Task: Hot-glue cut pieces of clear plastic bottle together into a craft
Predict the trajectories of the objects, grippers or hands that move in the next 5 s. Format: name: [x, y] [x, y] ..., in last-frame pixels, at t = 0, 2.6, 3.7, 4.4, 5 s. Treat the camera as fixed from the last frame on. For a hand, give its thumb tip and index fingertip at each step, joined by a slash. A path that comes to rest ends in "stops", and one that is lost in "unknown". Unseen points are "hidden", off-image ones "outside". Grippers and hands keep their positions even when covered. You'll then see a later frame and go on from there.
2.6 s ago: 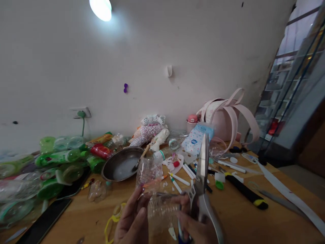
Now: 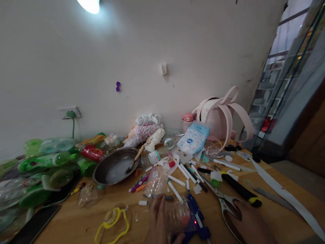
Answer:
large silver scissors: [222, 198] [216, 191] stops
cut clear bottle body: [156, 183] [144, 176] hidden [149, 178] [142, 176]
bottle neck with red cap: [172, 164] [171, 158] [165, 178] [163, 181] [171, 175]
ribbed clear plastic sheet: [176, 216] [94, 209] stops
left hand: [170, 230]/[164, 195] [143, 176]/[130, 182] unknown
right hand: [228, 209]/[230, 203] [166, 161]/[168, 155] [166, 185]/[164, 178] [165, 188]/[163, 186] [171, 183]/[170, 175]

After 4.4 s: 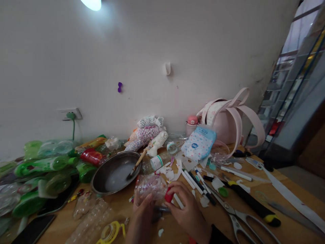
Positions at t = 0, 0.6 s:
cut clear bottle body: [151, 188] [144, 186]
bottle neck with red cap: [169, 196] [177, 187]
left hand: [153, 192]/[147, 180] [146, 188]/[150, 184]
right hand: [170, 202]/[168, 200] [176, 195]/[175, 185]

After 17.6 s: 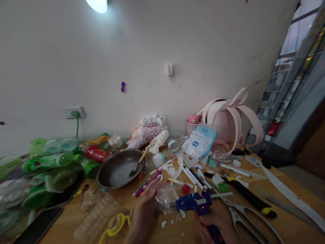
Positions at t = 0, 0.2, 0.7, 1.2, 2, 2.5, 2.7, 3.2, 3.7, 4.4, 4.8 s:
blue hot glue gun: [197, 203] [200, 199] [207, 195] [217, 204] [217, 210] stops
cut clear bottle body: [166, 197] [165, 193] [159, 185] [159, 188] [160, 191] [160, 193] [160, 194] [159, 193] [159, 197] [162, 199] [164, 202]
bottle neck with red cap: [186, 189] [186, 189] [186, 189] [186, 189] [190, 192] [177, 203] [178, 203] [175, 205] [180, 206] [184, 203] [183, 207]
left hand: [155, 189]/[157, 176] [155, 185]/[159, 175] [151, 183]/[154, 177] unknown
right hand: [197, 215]/[196, 221] [199, 209]/[196, 214] [201, 198]/[204, 192] [213, 213]/[212, 234] [185, 192]/[185, 185] [178, 207]/[172, 196] [178, 207]/[171, 196] [178, 211]/[167, 198] [175, 208]/[171, 192] [180, 203]/[173, 190] [180, 208]/[170, 199]

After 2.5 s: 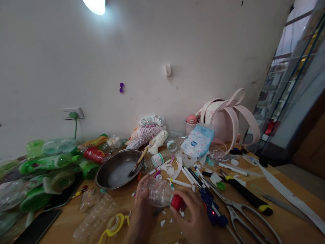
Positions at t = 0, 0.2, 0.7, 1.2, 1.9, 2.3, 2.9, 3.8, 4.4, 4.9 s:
cut clear bottle body: [159, 192] [159, 193] [158, 193] [158, 196] [161, 198] [163, 201] [159, 201] [160, 198] [162, 200] [162, 200]
bottle neck with red cap: [176, 202] [177, 202] [174, 204] [179, 204] [182, 201] [182, 205] [180, 204] [184, 201] [186, 199] [185, 202]
left hand: [148, 186]/[148, 176] [148, 187]/[147, 177] [149, 188]/[148, 178] [148, 197]/[146, 183] [155, 198]/[152, 188] [154, 191]/[151, 191] [148, 197]/[146, 193] [158, 207]/[154, 183] [161, 216]/[157, 181] [163, 210]/[159, 187]
right hand: [177, 206]/[171, 195] [177, 206]/[170, 195] [177, 210]/[166, 197] [174, 207]/[170, 192] [179, 202]/[171, 190] [179, 207]/[169, 198] [176, 210]/[176, 199] [179, 206]/[181, 197] [182, 201]/[182, 196] [182, 200]/[181, 199]

